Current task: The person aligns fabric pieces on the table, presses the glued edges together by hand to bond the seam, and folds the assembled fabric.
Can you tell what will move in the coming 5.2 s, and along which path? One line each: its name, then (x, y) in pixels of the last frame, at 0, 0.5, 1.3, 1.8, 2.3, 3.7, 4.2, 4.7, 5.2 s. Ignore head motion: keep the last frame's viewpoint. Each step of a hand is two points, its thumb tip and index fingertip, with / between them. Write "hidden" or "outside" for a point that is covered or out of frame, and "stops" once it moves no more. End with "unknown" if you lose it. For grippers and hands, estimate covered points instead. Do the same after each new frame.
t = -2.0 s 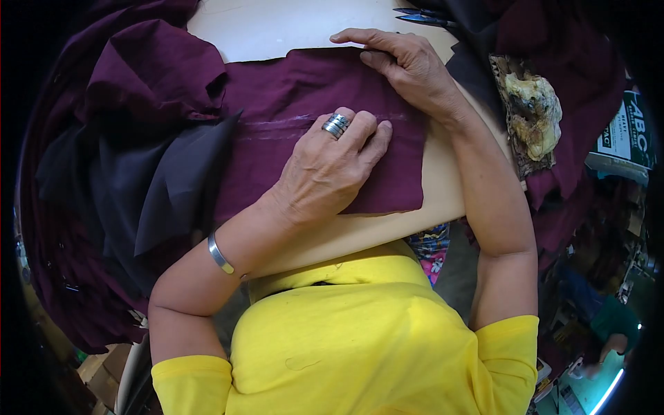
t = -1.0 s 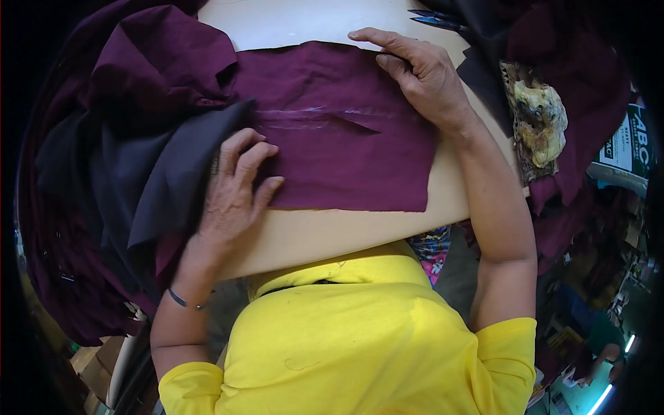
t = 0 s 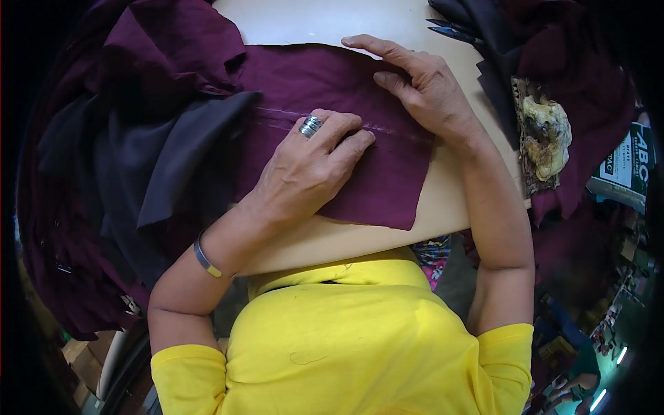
maroon fabric garment piece with dark lining: (241, 119) (249, 118) (250, 120) (242, 121) (238, 118) (221, 120) (214, 117) (202, 105) (170, 97)
left hand: (350, 149)/(370, 134) (343, 159)/(383, 142) (343, 159)/(374, 138) (343, 153)/(355, 127) (342, 152)/(342, 130) (308, 173)/(320, 160) (317, 141)/(333, 123) (314, 155)/(301, 127) (262, 154)/(245, 120)
right hand: (374, 74)/(351, 42) (376, 72)/(354, 45) (402, 136)/(375, 58) (376, 111)/(364, 30) (356, 74)/(325, 35) (355, 112)/(315, 62) (369, 95)/(341, 42) (365, 100)/(333, 52) (365, 102)/(333, 55)

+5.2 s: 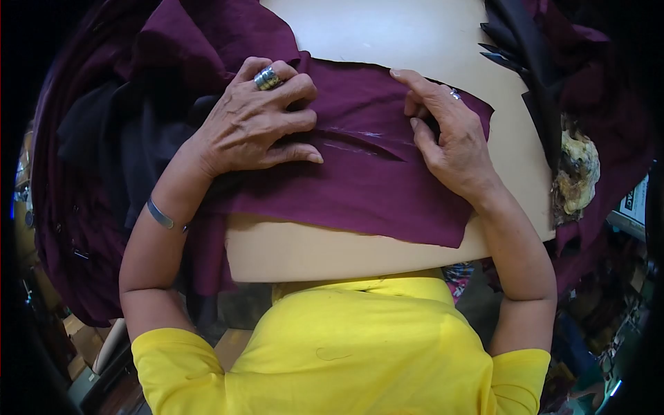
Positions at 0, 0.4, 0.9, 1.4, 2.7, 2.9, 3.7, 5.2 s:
maroon fabric garment piece with dark lining: (218, 93) (284, 119) (278, 125) (289, 127) (290, 129) (291, 129) (295, 129) (277, 129)
left hand: (312, 164)/(297, 127) (270, 128)/(260, 100) (374, 164)/(398, 147) (370, 158)/(397, 140) (368, 165)/(403, 150) (368, 164)/(406, 150) (374, 168)/(418, 158) (350, 170)/(394, 146)
right hand: (420, 124)/(396, 74) (423, 123)/(401, 75) (410, 74)/(392, 33) (407, 77)/(386, 26) (412, 95)/(379, 44) (413, 95)/(381, 44) (424, 102)/(385, 50) (400, 102)/(365, 46)

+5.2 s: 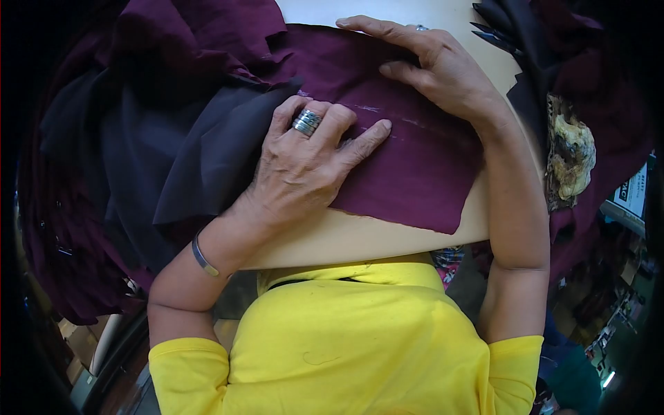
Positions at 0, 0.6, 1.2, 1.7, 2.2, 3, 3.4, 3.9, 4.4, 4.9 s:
maroon fabric garment piece with dark lining: (254, 106) (252, 104) (241, 108) (237, 108) (235, 109) (232, 112) (221, 114) (250, 105) (259, 105) (260, 112)
left hand: (332, 148)/(379, 122) (330, 139)/(343, 115) (325, 144)/(343, 113) (319, 139)/(326, 107) (310, 142)/(334, 112) (303, 142)/(322, 120) (291, 148)/(300, 132) (244, 127)/(252, 115) (237, 118)/(245, 107) (235, 120)/(247, 106)
right hand: (386, 76)/(349, 18) (455, 152)/(446, 55) (364, 53)/outside (368, 57)/(321, 1) (351, 50)/outside (329, 40)/(279, 8) (346, 113)/(301, 72) (337, 129)/(279, 90) (328, 117)/(291, 72) (325, 135)/(266, 96)

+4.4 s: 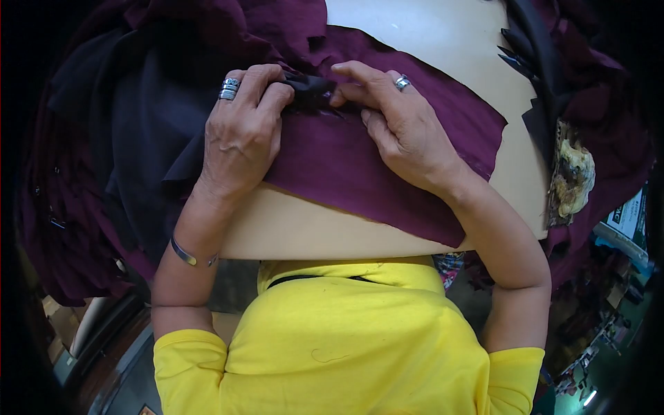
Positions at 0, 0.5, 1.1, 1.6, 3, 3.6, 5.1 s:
maroon fabric garment piece with dark lining: (299, 91) (299, 98) (297, 93) (295, 95) (284, 86) (287, 82) (249, 113)
left hand: (271, 101)/(284, 91) (269, 104)/(285, 91) (261, 105)/(278, 87) (259, 105)/(280, 86) (284, 157)/(289, 132) (288, 111)/(300, 89) outside
right hand: (365, 114)/(339, 65) (360, 131)/(313, 83) (361, 122)/(332, 72) (353, 127)/(316, 79) (362, 140)/(336, 103) (359, 146)/(329, 132) (357, 143)/(319, 104)

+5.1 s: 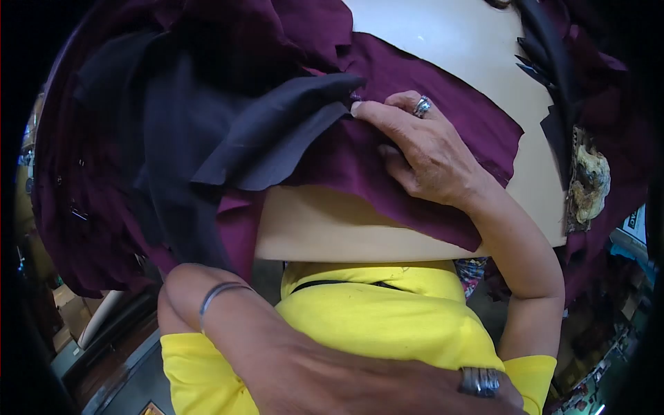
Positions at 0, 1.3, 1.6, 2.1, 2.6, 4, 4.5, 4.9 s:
maroon fabric garment piece with dark lining: (285, 116) (343, 86) (343, 85) (325, 76) (315, 75) (323, 85) (300, 126) (290, 154)
left hand: outside (364, 164)/(377, 114) (362, 174)/(378, 115) (338, 158)/(376, 116) (359, 72)/(389, 113) (406, 113)/(415, 121) (436, 256)/(443, 224) (431, 230)/(436, 223)
right hand: (387, 149)/(354, 109) (464, 208)/(465, 172) (508, 223)/(514, 193) (525, 160)/(530, 130) (510, 49)/(495, 29) (485, 32)/(475, 10) (481, 12)/outside (233, 38)/outside

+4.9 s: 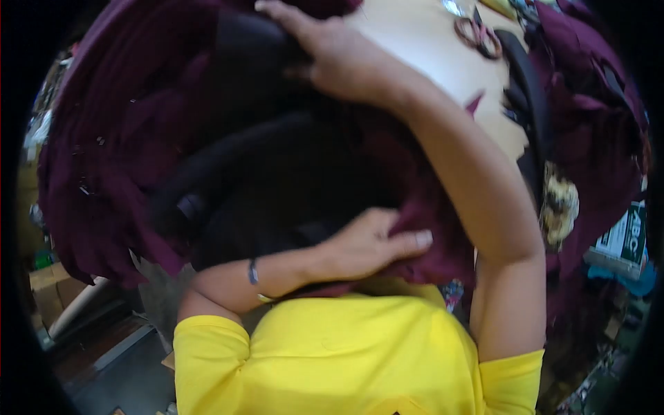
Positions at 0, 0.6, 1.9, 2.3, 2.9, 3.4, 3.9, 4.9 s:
maroon fabric garment piece with dark lining: (327, 171) (337, 177) (344, 185) (339, 158) (362, 145) (365, 132) (345, 117) (345, 105)
left hand: (426, 239)/(428, 236) (414, 195)/(431, 206) (434, 240)/(437, 231) (423, 283)/(431, 260) (262, 242)/(279, 220) (101, 128)/(96, 118) (137, 35)/(144, 6) (397, 199)/(425, 152)
right hand: (287, 66)/(271, 5) (338, 56)/(343, 7) (344, 57)/(346, 15) (408, 13)/outside (463, 42)/(471, 13) (566, 94)/(592, 47) (489, 103)/(479, 64) (464, 147)/(455, 96)

